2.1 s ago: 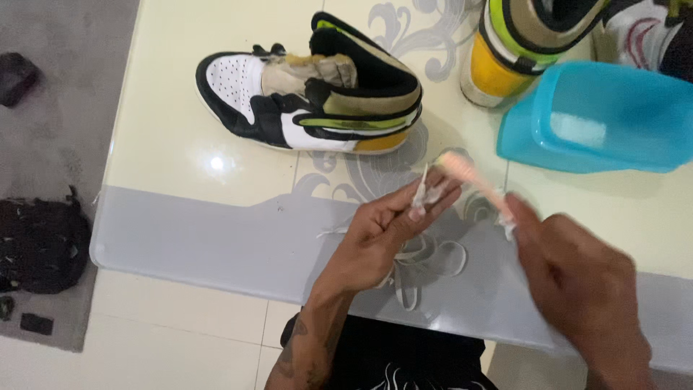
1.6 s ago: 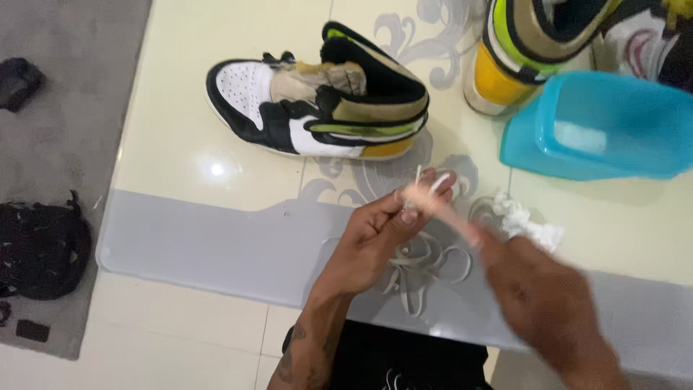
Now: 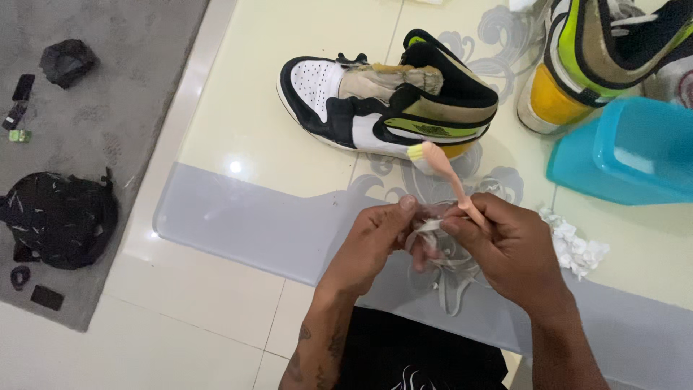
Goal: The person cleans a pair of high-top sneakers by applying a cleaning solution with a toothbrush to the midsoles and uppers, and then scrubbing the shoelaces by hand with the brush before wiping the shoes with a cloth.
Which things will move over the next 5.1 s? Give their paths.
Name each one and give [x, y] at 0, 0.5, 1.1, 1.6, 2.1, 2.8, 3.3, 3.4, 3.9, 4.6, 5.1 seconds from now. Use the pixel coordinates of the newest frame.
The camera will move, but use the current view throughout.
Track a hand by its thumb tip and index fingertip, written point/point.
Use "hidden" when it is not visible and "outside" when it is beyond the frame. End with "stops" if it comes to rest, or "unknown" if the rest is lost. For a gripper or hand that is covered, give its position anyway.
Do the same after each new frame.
peach toothbrush: [456, 187] [465, 178] [433, 230] [415, 222] [413, 206] [419, 175] [413, 159] [408, 171] [407, 191] [421, 172] [422, 179]
white shoelace: [446, 255] [449, 271] [438, 257] [432, 251] [429, 245] [432, 249] [433, 251] [426, 246] [421, 244] [431, 252] [426, 243]
left hand: [413, 194]/[449, 223] [444, 259]/[463, 218] [408, 226]/[421, 201] [377, 220]/[391, 201] [370, 204]/[387, 181] [390, 224]/[405, 211] [386, 218]/[395, 197] [366, 212]/[372, 184] [358, 212]/[361, 181] [390, 239]/[401, 218] [363, 213]/[372, 189]
right hand: [447, 212]/[445, 212] [455, 214]/[457, 214] [456, 263]/[447, 229] [437, 250]/[427, 219] [439, 230]/[425, 203] [417, 205]/[414, 198] [417, 191]/[416, 184] [423, 196]/[413, 174] [428, 214]/[416, 189] [418, 209]/[415, 208] [438, 205]/[424, 182]

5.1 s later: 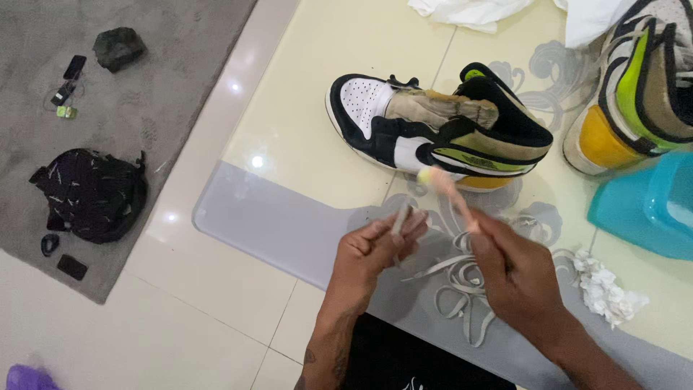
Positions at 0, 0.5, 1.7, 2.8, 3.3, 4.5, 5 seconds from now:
peach toothbrush: [462, 208] [454, 215] [518, 185] [478, 205] [485, 203] [484, 204] [517, 241]
white shoelace: [461, 273] [460, 269] [476, 275] [477, 275] [469, 279] [472, 279] [479, 254]
left hand: [401, 235]/[411, 211] [394, 221]/[398, 192] [434, 248]/[440, 224] [437, 279]/[455, 246] [443, 267]/[449, 233] [440, 276]/[438, 213] [470, 318]/[461, 216]
right hand: [477, 236]/[464, 211] [473, 241]/[463, 216] [522, 231]/[525, 189] [485, 231]/[456, 226] [483, 239]/[458, 232] [480, 235]/[454, 238] [495, 266]/[504, 300]

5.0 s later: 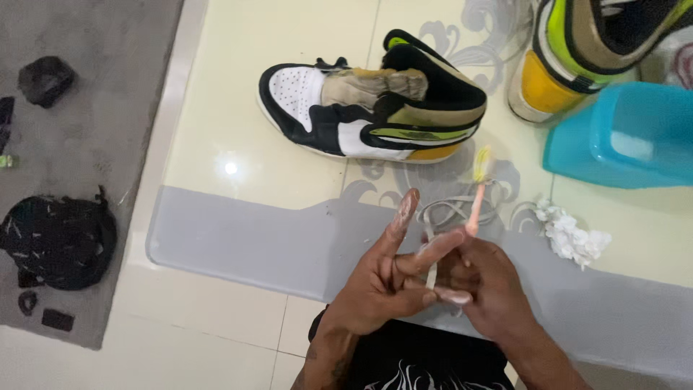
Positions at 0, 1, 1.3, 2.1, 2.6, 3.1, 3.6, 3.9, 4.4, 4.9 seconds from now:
peach toothbrush: [476, 206] [483, 198] [491, 208] [444, 232] [438, 225] [432, 217] [430, 209] [431, 202] [426, 205] [432, 200]
white shoelace: [439, 230] [451, 253] [445, 250] [438, 253] [435, 252] [438, 251] stops
left hand: [435, 300]/[410, 196] [446, 243]/[446, 218] [422, 241]/[396, 180] [414, 231]/[421, 212] [394, 211]/[398, 200] [399, 213]/[408, 197] [394, 209]/[389, 182] [396, 210]/[391, 181] [392, 211]/[389, 184] [392, 211]/[391, 187]
right hand: [460, 236]/[473, 268] [493, 227]/[473, 202] [500, 235]/[488, 210] [471, 254]/[464, 224] [466, 248]/[453, 222] [457, 231]/[447, 207] [453, 214]/[443, 195] [449, 204]/[445, 197] [447, 209]/[444, 205] [454, 212]/[447, 194]

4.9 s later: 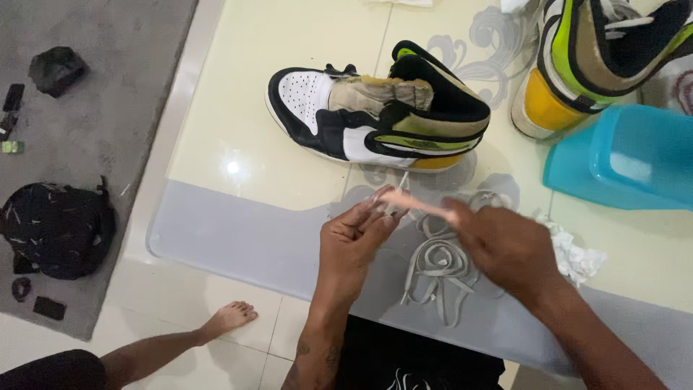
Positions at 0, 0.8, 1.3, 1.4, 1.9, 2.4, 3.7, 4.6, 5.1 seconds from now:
peach toothbrush: [433, 210] [434, 234] [485, 182] [472, 178] [500, 143] [441, 235] [499, 171] [485, 187] [453, 192]
left hand: [393, 218]/[394, 195] [401, 223]/[389, 179] [412, 230]/[403, 187] [426, 234]/[435, 207] [424, 251]/[434, 223] [401, 232]/[386, 181] [417, 261]/[409, 199] [408, 251]/[394, 192] [422, 269]/[417, 207]
right hand: [455, 223]/[448, 205] [462, 245]/[453, 218] [500, 207]/[490, 185] [465, 213]/[461, 189] [478, 183]/[479, 187] [470, 258]/[461, 231] [490, 203]/[509, 158] [502, 213]/[492, 193] [452, 218]/[448, 192]

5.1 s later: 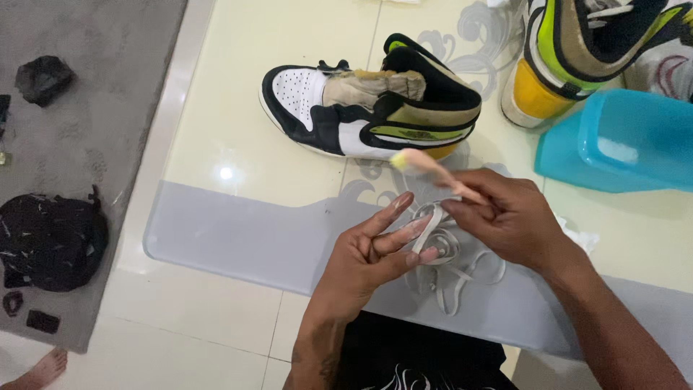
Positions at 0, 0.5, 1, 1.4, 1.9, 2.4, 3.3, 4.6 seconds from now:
peach toothbrush: [448, 181] [453, 172] [462, 194] [449, 216] [441, 218] [440, 206] [447, 210] [507, 181]
white shoelace: [442, 245] [441, 246] [428, 248] [427, 254] [428, 252] [434, 252] [421, 252] [437, 244]
left hand: [421, 256]/[413, 197] [415, 264]/[416, 204] [397, 245]/[383, 192] [383, 230]/[371, 196] [385, 231]/[355, 185] [411, 260]/[410, 204] [382, 233]/[357, 185] [406, 252]/[412, 226]
right hand: [448, 207]/[443, 182] [451, 196]/[448, 189] [481, 220]/[471, 182] [471, 241]/[462, 211] [467, 241]/[454, 217] [442, 234]/[424, 230] [481, 239]/[465, 205] [491, 203]/[489, 182]

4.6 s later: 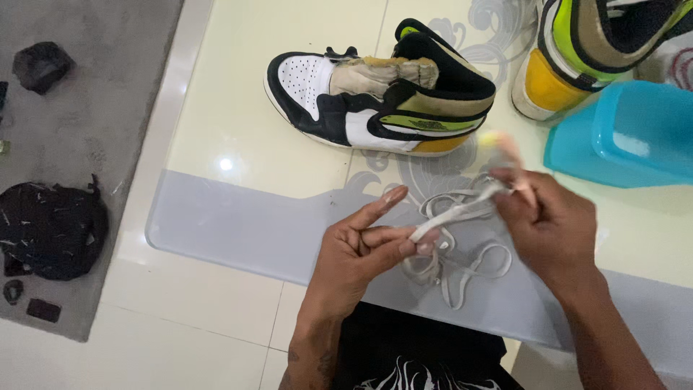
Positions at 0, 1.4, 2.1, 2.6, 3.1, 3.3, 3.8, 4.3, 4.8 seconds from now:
peach toothbrush: [518, 173] [487, 181] [448, 199] [442, 212] [464, 209] [447, 203] [481, 187] [431, 221] [443, 211]
white shoelace: [445, 236] [445, 241] [436, 240] [440, 250] [439, 247] [438, 250] [437, 236] [433, 241] [437, 244]
left hand: [416, 244]/[422, 218] [425, 258]/[417, 196] [390, 219]/[360, 170] [421, 247]/[402, 182] [417, 254]/[407, 198] [415, 249]/[402, 182] [399, 231]/[378, 182] [391, 223]/[362, 174] [401, 221]/[371, 172]
right hand: [500, 196]/[499, 175] [468, 203]/[505, 225] [470, 226]/[465, 196] [435, 244]/[424, 216] [449, 237]/[434, 214] [430, 232]/[422, 231] [467, 207]/[465, 192] [454, 243]/[444, 215] [466, 236]/[444, 205]

